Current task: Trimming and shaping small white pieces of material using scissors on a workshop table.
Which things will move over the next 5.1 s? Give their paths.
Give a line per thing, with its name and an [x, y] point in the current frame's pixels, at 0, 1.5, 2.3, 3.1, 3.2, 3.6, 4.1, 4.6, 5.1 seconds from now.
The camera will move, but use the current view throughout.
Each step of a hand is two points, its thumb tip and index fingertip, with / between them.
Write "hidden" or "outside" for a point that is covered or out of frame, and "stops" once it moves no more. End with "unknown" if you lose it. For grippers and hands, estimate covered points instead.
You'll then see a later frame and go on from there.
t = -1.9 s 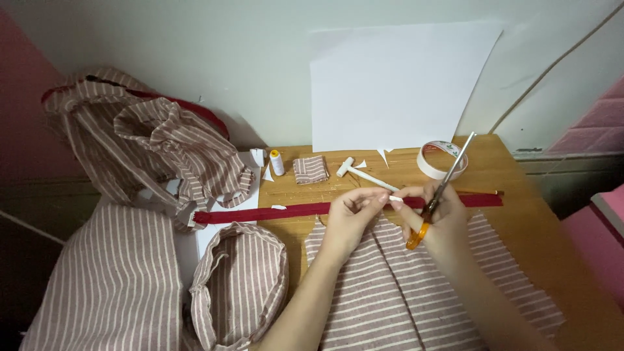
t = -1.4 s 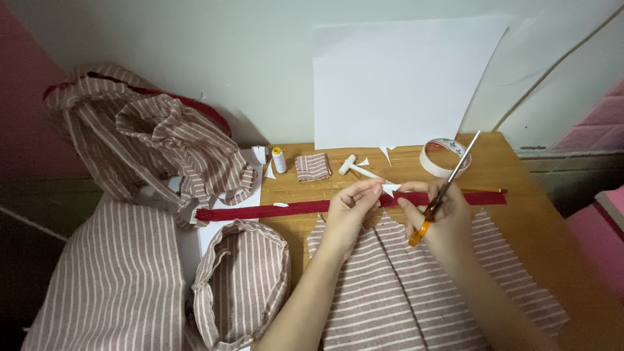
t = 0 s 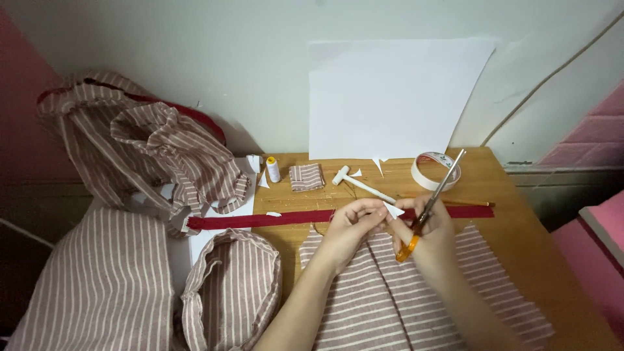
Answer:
orange-handled scissors: [430, 205] [365, 221] [368, 222] [371, 219] stops
small white paper piece: [394, 210] [327, 182] [331, 181] [342, 183] [344, 184] [346, 183] [343, 181] [353, 183] [356, 183]
left hand: [387, 210]/[387, 200] [327, 189]/[318, 170] [330, 187]/[328, 176] [340, 189]/[340, 174] [343, 189]/[344, 176] [345, 194]/[343, 179] [344, 189]/[343, 181] [350, 189]/[349, 180] [353, 192]/[351, 182]
right hand: [391, 216]/[417, 213] [363, 241]/[360, 202] [361, 243]/[366, 201] [370, 242]/[372, 205] [370, 245]/[372, 206] [368, 241]/[372, 202] [365, 241]/[368, 201] [365, 242]/[366, 204] [367, 240]/[372, 200]

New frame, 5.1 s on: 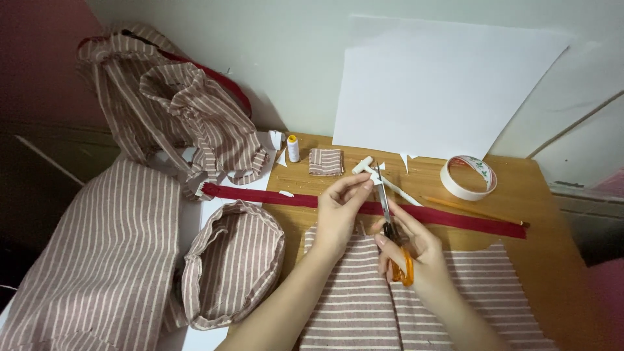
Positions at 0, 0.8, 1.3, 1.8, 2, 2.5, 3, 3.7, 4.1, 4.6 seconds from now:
small white paper piece: [375, 178] [373, 178] [371, 177] [372, 179] [375, 180] [377, 183] [377, 185] [378, 189] [383, 194] [384, 195]
left hand: [371, 187]/[371, 176] [368, 187]/[366, 174] [368, 186]/[367, 176] [369, 187]/[370, 180] [371, 189]/[371, 180] [373, 188]/[375, 182] [372, 189]/[373, 190] [372, 190]/[371, 196] [379, 197]/[377, 202] [378, 195]/[377, 201]
right hand: [376, 240]/[390, 199] [377, 240]/[390, 199] [375, 242]/[390, 199] [374, 243]/[388, 199] [375, 243]/[390, 199] [376, 241]/[390, 199] [374, 242]/[388, 199] [377, 240]/[386, 199] [380, 255]/[390, 201] [382, 257]/[391, 202]

